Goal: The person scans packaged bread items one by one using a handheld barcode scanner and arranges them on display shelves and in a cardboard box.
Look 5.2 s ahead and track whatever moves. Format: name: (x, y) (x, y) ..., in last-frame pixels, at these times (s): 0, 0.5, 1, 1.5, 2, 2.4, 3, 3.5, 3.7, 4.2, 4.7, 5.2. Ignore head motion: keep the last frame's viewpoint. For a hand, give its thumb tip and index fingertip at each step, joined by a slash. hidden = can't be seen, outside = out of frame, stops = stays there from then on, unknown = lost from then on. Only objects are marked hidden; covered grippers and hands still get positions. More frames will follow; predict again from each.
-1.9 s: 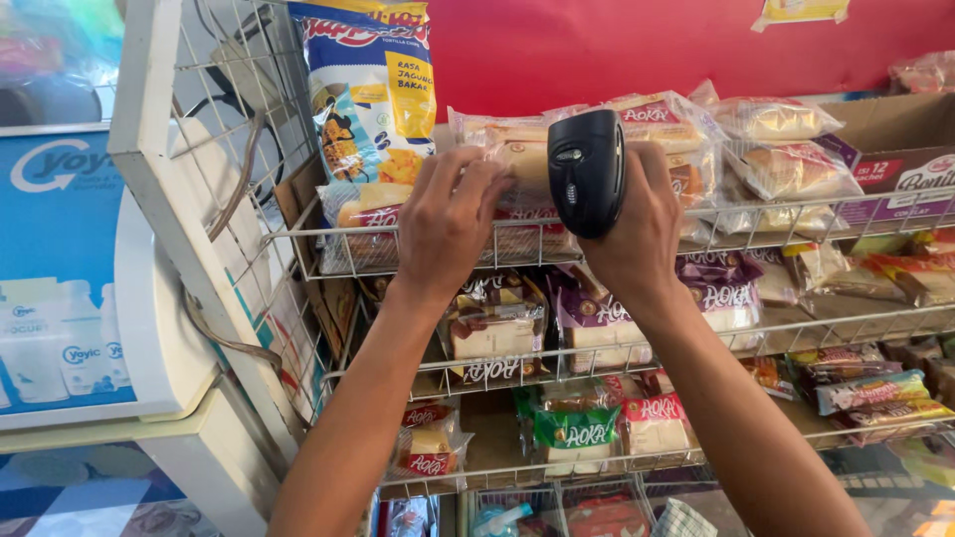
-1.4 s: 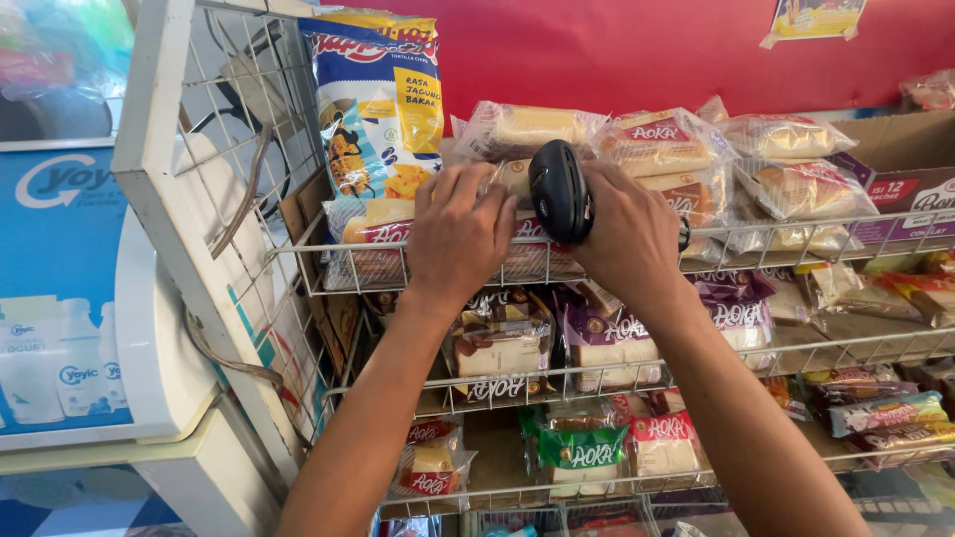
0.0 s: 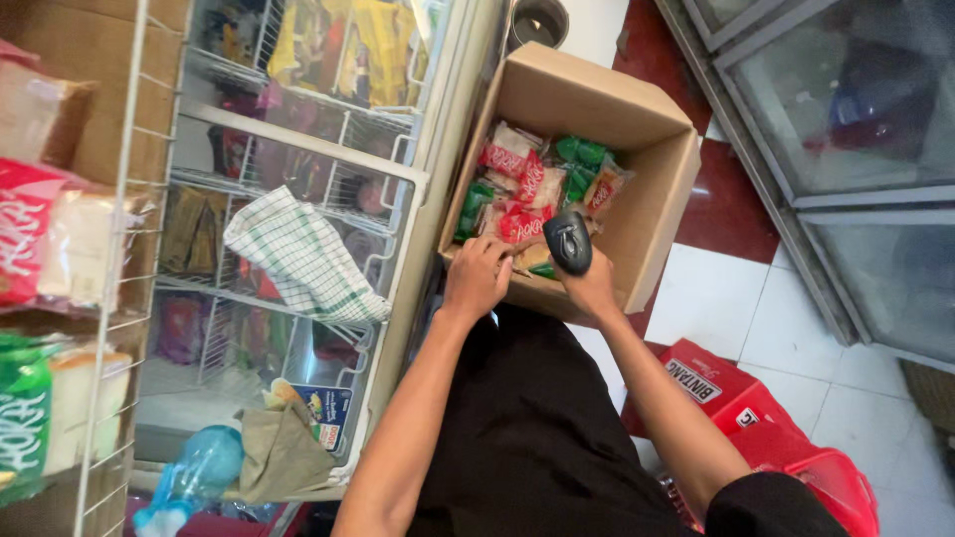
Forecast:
black handheld barcode scanner: (569, 242) (589, 198) (597, 179) (609, 181) (558, 185) (481, 211) (381, 287) (348, 344) (355, 391) (347, 387) (308, 361) outside
yellow Aoka bread roll with red label: (603, 189) (603, 189) (586, 203) (566, 218) (492, 237) (431, 248) (386, 321) (357, 368) (331, 395) (323, 407) (292, 429) outside
left hand: (509, 260)/(509, 250) (536, 225)/(518, 229) (529, 233)/(516, 244) (555, 226)/(529, 200) (488, 249)/(450, 217) (426, 298)/(390, 279) (354, 392)/(324, 363) (327, 431)/(309, 409) (314, 448)/(273, 427) (315, 462)/(274, 445) outside outside
right hand: (549, 258)/(563, 248) (585, 217)/(589, 200) (595, 196)/(614, 185) (599, 199)/(596, 192) (530, 217)/(530, 193) (461, 241)/(466, 219) (389, 348)/(359, 295) (360, 391)/(349, 362) (373, 424)/(364, 392) (365, 432)/(363, 396) (318, 430)/(280, 358) outside

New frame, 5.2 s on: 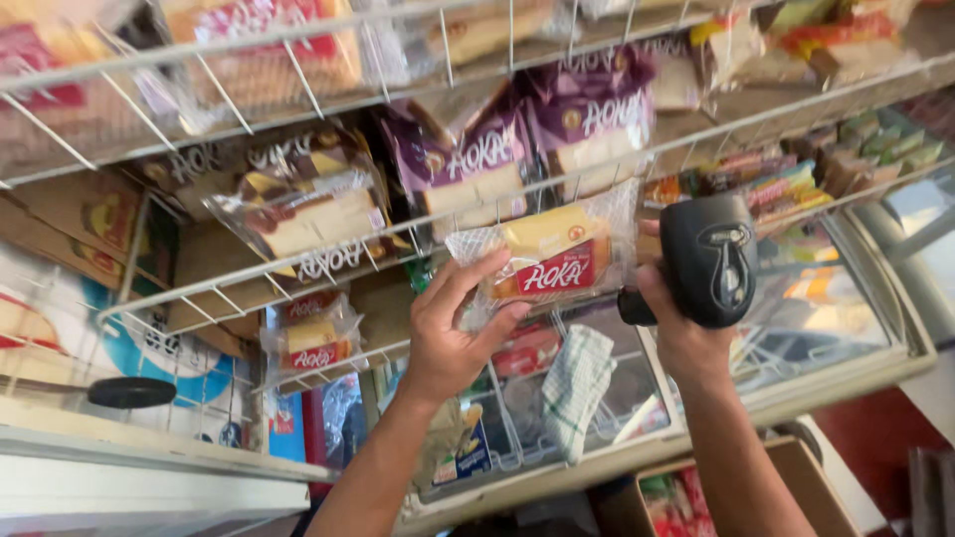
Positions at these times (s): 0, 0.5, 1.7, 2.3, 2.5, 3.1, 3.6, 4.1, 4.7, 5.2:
black handheld barcode scanner: (707, 260) outside (782, 10) outside outside outside (680, 532) (677, 522) outside (807, 536)
yellow Aoka bread roll with red label: (549, 257) outside outside hidden hidden hidden hidden hidden hidden hidden
red Aoka sandwich bread pack: hidden hidden hidden hidden hidden hidden hidden hidden (746, 525) (712, 459)
left hand: (525, 312)/(504, 256) (564, 10)/outside outside (708, 483)/(711, 480) (702, 519)/(700, 518) outside outside (729, 536)/(721, 532) (738, 520)/(722, 477) (697, 478)/(683, 435)
right hand: (638, 276)/(658, 233) outside (726, 46)/(773, 11) (713, 519)/(716, 526) outside outside outside outside/(687, 527) outside (763, 526)/(782, 501)

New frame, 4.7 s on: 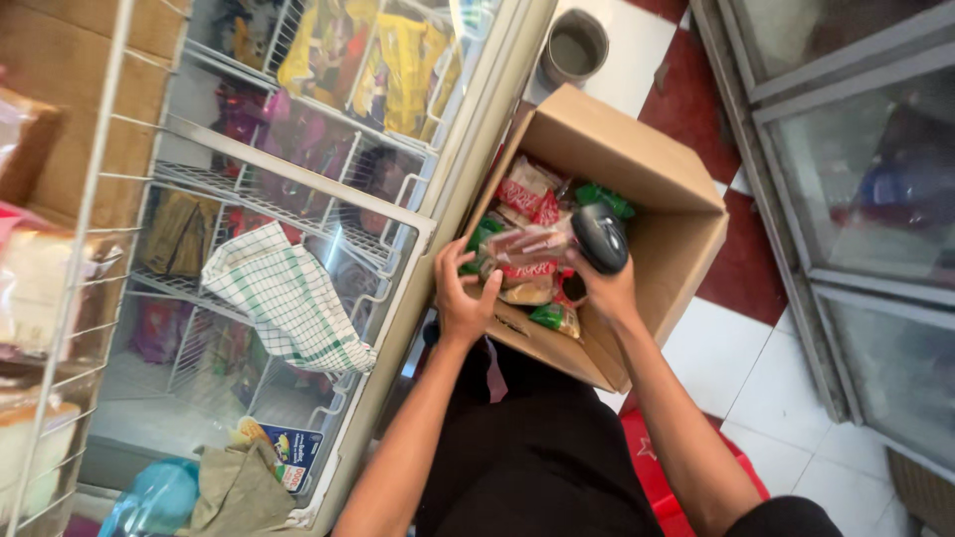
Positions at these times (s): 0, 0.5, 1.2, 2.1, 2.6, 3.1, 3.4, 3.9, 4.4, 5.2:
black handheld barcode scanner: (598, 239) (543, 278) (449, 259) (333, 370) (276, 277) (181, 263) (114, 220) (11, 265) (14, 291) (302, 287)
red Aoka sandwich bread pack: (527, 246) (426, 267) (333, 302) (225, 342) (226, 364) (104, 351) outside outside outside outside
left hand: (500, 277)/(470, 241) (413, 315)/(384, 262) (334, 369)/(314, 332) (278, 396)/(221, 372) (221, 445)/(190, 458) (78, 462)/(10, 454) (4, 437)/outside (16, 350)/outside (59, 352)/outside (248, 338)/(229, 326)
right hand: (567, 256)/(580, 234) (504, 298)/(513, 254) (414, 284)/(424, 268) (338, 410)/(346, 388) (279, 290)/(261, 276) (156, 312)/(142, 262) (107, 279)/(103, 233) (61, 290)/(27, 260) (74, 297)/(3, 276) (290, 320)/(285, 293)

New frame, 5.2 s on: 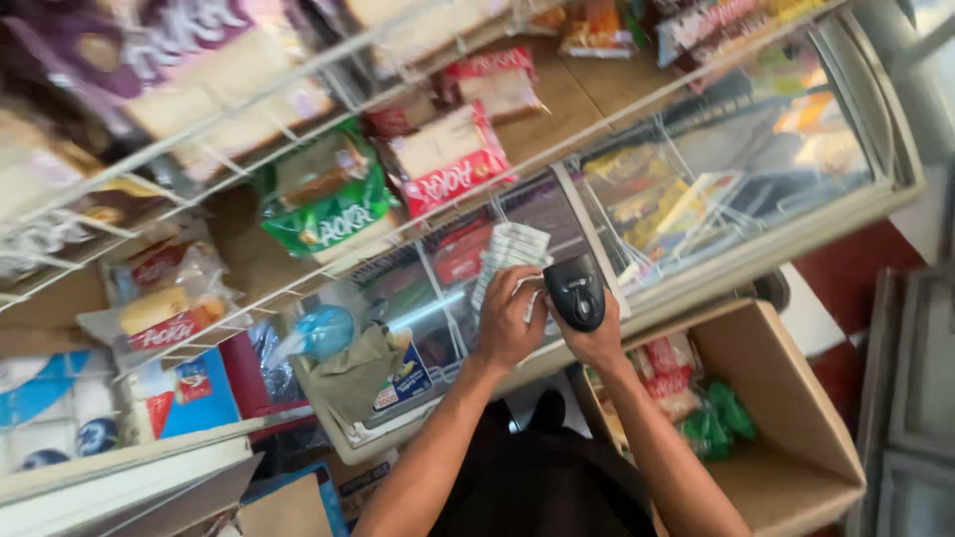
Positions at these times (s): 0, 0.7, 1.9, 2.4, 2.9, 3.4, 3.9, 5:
black handheld barcode scanner: (575, 292) (666, 412) (723, 421) (694, 413) (564, 369) (506, 373) (486, 393) (556, 316)
red Aoka sandwich bread pack: hidden (658, 393) (674, 393) (619, 370) (489, 369) (441, 416) (427, 401) (465, 333)
left hand: (542, 295)/(544, 280) (650, 402)/(636, 402) (661, 369)/(654, 344) (588, 391)/(583, 340) (477, 400)/(478, 370) (442, 436)/(422, 377) (429, 417)/(418, 358) (452, 378)/(469, 358)
right hand: (549, 307)/(559, 289) (653, 419)/(660, 416) (689, 418)/(697, 410) (649, 421)/(654, 408) (532, 384)/(546, 357) (478, 393)/(487, 376) (479, 415)/(488, 385) (511, 344)/(537, 298)

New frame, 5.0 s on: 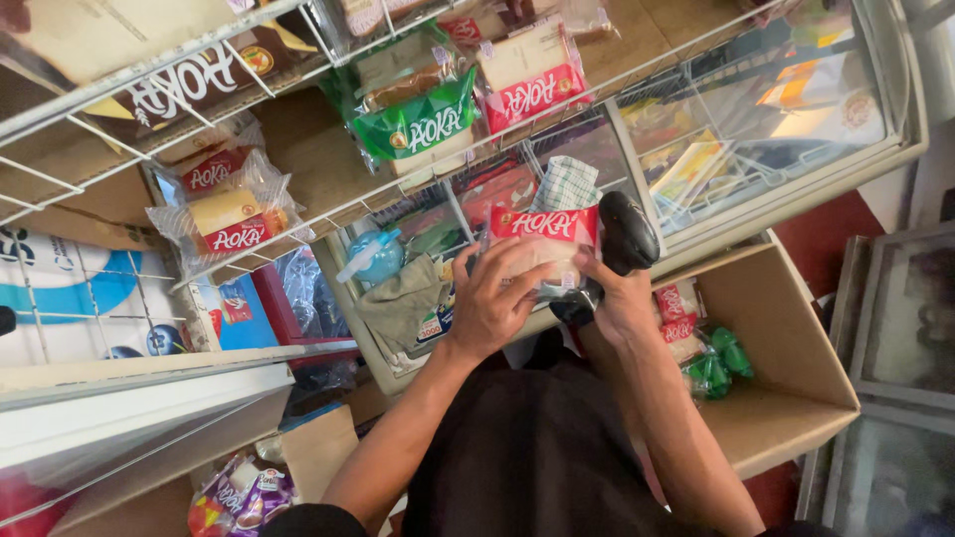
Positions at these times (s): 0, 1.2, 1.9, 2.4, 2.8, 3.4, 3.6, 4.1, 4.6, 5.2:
black handheld barcode scanner: (625, 234) (592, 99) (586, 109) (593, 121) (594, 100) (567, 72) (566, 70) (524, 74) (582, 107) (697, 363)
red Aoka sandwich bread pack: (542, 243) (534, 67) (533, 63) (537, 64) (535, 47) (518, 31) (516, 32) (498, 30) (559, 101) (559, 101)
left hand: (525, 288)/(555, 262) (533, 138)/(529, 90) (523, 140)/(520, 115) (538, 163)/(530, 130) (545, 152)/(533, 104) (531, 121)/(532, 54) (540, 127)/(536, 68) (536, 136)/(521, 80) (578, 166)/(576, 128) (674, 341)/(669, 340)
right hand: (578, 261)/(602, 219) (574, 120)/(596, 104) (572, 135)/(595, 99) (570, 141)/(592, 101) (572, 129)/(590, 88) (552, 101)/(570, 47) (552, 103)/(563, 51) (532, 128)/(550, 44) (579, 142)/(603, 83) (678, 364)/(689, 360)

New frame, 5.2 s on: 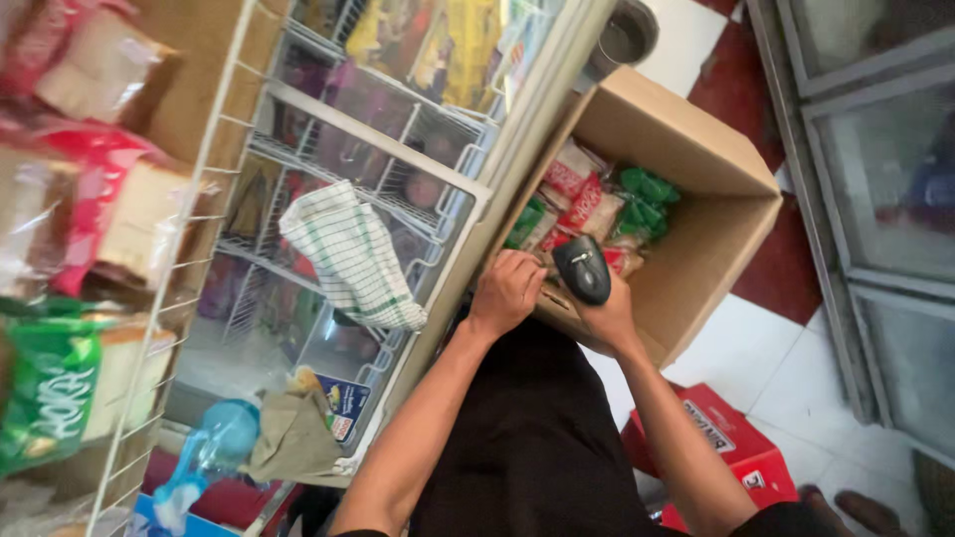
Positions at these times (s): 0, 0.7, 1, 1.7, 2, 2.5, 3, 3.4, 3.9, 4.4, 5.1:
black handheld barcode scanner: (582, 270) (582, 239) (584, 242) (658, 244) (628, 247) (437, 341) (430, 299) (333, 303) (183, 405) hidden hidden
Aoka bread roll with orange label: hidden (570, 232) (575, 244) (595, 251) (521, 295) (349, 321) (237, 467) outside outside hidden hidden
left hand: (541, 271)/(537, 271) (570, 247)/(556, 253) (566, 249)/(554, 252) (549, 263)/(535, 222) (488, 270)/(506, 265) (380, 307)/(390, 286) (325, 373)/(344, 342) (336, 506)/(319, 485) outside unknown
right hand: (563, 285)/(574, 270) (574, 255)/(585, 224) (589, 265)/(595, 239) (635, 276)/(632, 252) (587, 274)/(600, 248) (431, 380)/(433, 355) (411, 341)/(408, 319) (328, 373)/(308, 295) (198, 469)/(131, 375) unknown

